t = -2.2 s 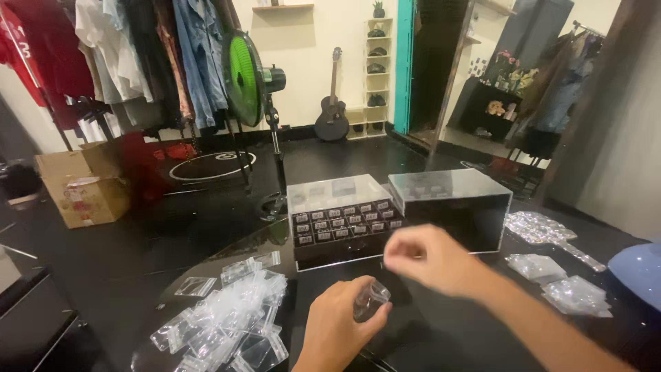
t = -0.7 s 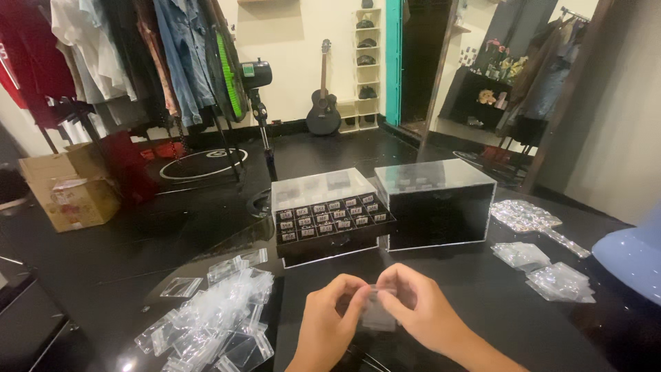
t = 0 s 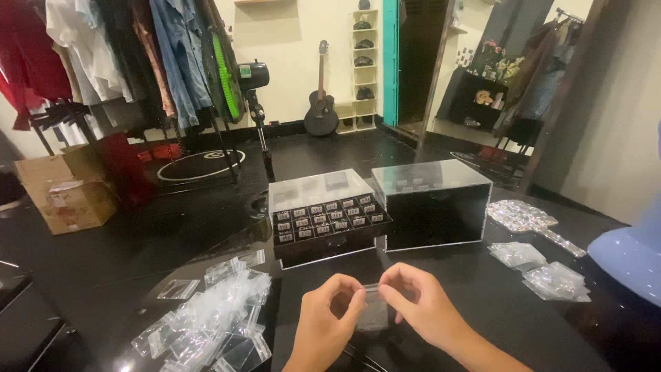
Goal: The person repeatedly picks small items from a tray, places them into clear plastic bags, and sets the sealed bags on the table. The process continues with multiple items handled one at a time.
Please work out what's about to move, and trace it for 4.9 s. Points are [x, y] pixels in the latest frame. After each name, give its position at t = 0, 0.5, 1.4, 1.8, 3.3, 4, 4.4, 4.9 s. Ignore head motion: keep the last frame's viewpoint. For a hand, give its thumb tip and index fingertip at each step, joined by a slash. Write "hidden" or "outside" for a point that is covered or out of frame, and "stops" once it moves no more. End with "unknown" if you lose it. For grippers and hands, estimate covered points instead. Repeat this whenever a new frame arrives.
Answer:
small clear zip bag: hidden hidden hidden hidden hidden hidden [242, 320] [361, 304]
left hand: [363, 293]/[363, 299] [357, 291]/[360, 298] [364, 294]/[366, 300] [370, 301]/[374, 304] [359, 299]/[368, 301] [246, 356]/[241, 342] [242, 323]/[239, 324] [354, 301]/[359, 293]
right hand: [380, 288]/[383, 296] [383, 285]/[384, 294] [377, 292]/[380, 302] [378, 300]/[377, 302] [519, 243]/[530, 234] [401, 299]/[415, 308] [390, 302]/[405, 313] [371, 304]/[369, 305]

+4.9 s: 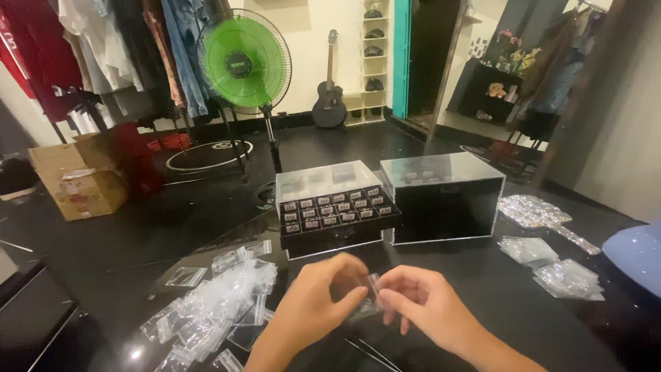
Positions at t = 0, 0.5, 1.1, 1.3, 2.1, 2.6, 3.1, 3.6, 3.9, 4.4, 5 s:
small clear zip bag: [369, 296] [376, 309] [371, 296] [377, 303] [368, 299] [365, 295] [358, 289] [363, 294] [354, 290] [356, 290] [362, 296]
tiny metal jewelry piece: hidden hidden hidden hidden hidden hidden [372, 274] [381, 299] [386, 313] [388, 312] [380, 280]
left hand: [362, 292]/[367, 284] [377, 301]/[374, 300] [386, 320]/[374, 277] [385, 308]/[379, 297] [375, 307]/[372, 288] [372, 303]/[367, 286] [367, 299]/[361, 281] [373, 304]/[366, 286] [367, 300]/[357, 279] [368, 302]/[361, 281] [372, 308]/[364, 288]
right hand: [379, 295]/[376, 297] [380, 298]/[378, 310] [382, 300]/[383, 300] [386, 300]/[389, 303] [348, 208]/[347, 210] [347, 204]/[350, 208] [376, 277]/[378, 282] [384, 282]/[378, 281] [391, 312]/[386, 308] [394, 310]/[396, 312] [386, 275]/[388, 284]

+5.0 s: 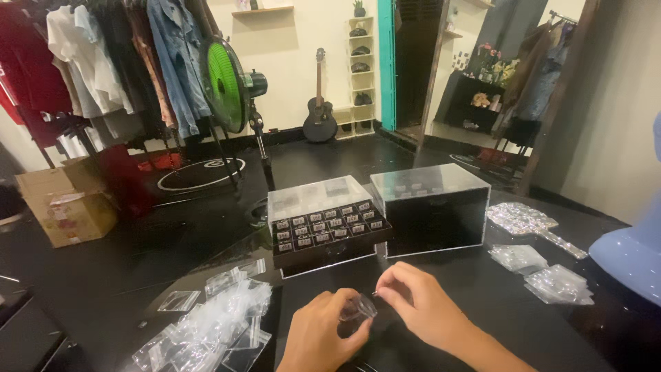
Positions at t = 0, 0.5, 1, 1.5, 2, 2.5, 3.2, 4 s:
small clear zip bag: [357, 312] [363, 314] [367, 322] [365, 317] [364, 320] [366, 326] [378, 319] [429, 268]
left hand: [368, 324]/[360, 303] [381, 323]/[361, 303] [364, 315]/[361, 318] [354, 307]/[356, 311] [348, 306]/[352, 311] [355, 311]/[357, 317] [361, 312]/[364, 313] [356, 310]/[364, 302]
right hand: [381, 290]/[383, 298] [375, 304]/[371, 307] [370, 315]/[376, 323] [373, 304]/[374, 312] [376, 304]/[372, 310] [370, 308]/[373, 318] [382, 297]/[381, 304] [433, 250]/[430, 258]

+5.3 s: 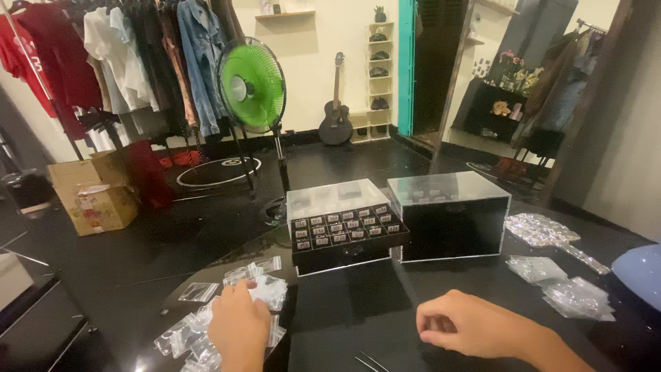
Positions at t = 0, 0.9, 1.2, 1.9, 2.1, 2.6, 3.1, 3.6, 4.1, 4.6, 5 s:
small clear zip bag: hidden [245, 273] [284, 285] [379, 316] [377, 315] [394, 308] [378, 310] [375, 313] [368, 305] [363, 295] [363, 295]
left hand: [254, 305]/[252, 288] [246, 267]/[243, 246] [368, 308]/[373, 299] [377, 315]/[384, 318] [365, 316]/[374, 318] [402, 327]/[395, 292] [387, 317]/[386, 300] [385, 318]/[378, 306] [378, 311]/[373, 298] [373, 301]/[364, 290] [376, 303]/[367, 294]
right hand: [424, 339]/[433, 344] [413, 340]/[422, 350] [378, 329]/[367, 317] [388, 314]/[386, 324] [385, 315]/[388, 325] [399, 310]/[404, 313] [401, 310]/[400, 313] [364, 224]/[367, 226] [365, 234]/[365, 238] [363, 224]/[369, 231] [375, 284]/[379, 291]

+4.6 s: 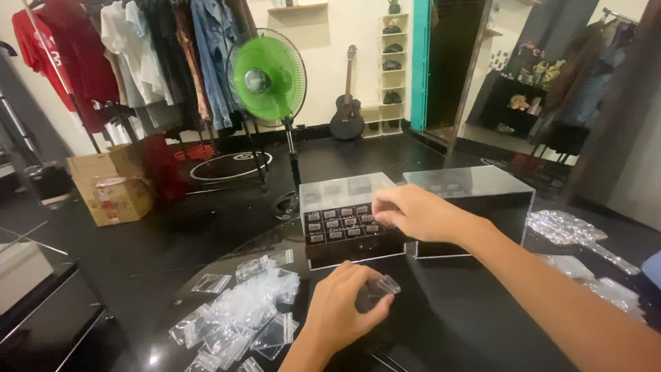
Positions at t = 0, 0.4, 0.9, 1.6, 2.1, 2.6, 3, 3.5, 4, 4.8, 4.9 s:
small clear zip bag: [378, 291] [378, 291] [386, 298] [402, 321] [400, 320] [394, 317] [400, 328] [392, 326] [392, 329] [518, 231] [551, 237]
left hand: [388, 297]/[379, 286] [391, 300]/[382, 290] [409, 321]/[391, 291] [394, 304]/[384, 311] [386, 304]/[377, 317] [382, 299]/[381, 310] [390, 308]/[379, 321] [390, 301]/[384, 317] [394, 302]/[371, 319] [380, 299]/[385, 305] [379, 299]/[384, 305]
right hand: [379, 218]/[385, 226] [390, 280]/[394, 288] [400, 295]/[398, 297] [401, 302]/[402, 311] [399, 300]/[401, 308] [405, 299]/[402, 304] [403, 303]/[406, 312] [403, 305]/[408, 315] [399, 304]/[411, 319] [538, 223]/[532, 220] [564, 235]/[568, 240]

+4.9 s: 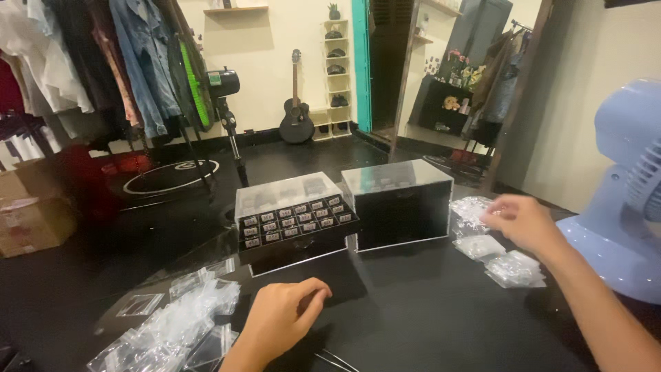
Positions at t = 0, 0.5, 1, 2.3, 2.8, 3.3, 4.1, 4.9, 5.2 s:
small clear zip bag: hidden hidden hidden [348, 288] [345, 305] [341, 296] [339, 300] [321, 285] [319, 284]
left hand: [321, 295]/[327, 300] [290, 314]/[300, 326] [186, 318]/[183, 308] [347, 282]/[356, 267] [345, 312]/[346, 302] [355, 305]/[349, 286] [351, 312]/[346, 288] [335, 294]/[324, 277] [333, 293]/[322, 278]
right hand: [479, 216]/[483, 219] [479, 227]/[491, 222] [382, 323]/[384, 327] [353, 282]/[350, 280] [354, 292]/[358, 296] [357, 289]/[363, 292] [313, 219]/[309, 223] [307, 201]/[312, 205] [307, 205]/[313, 212]

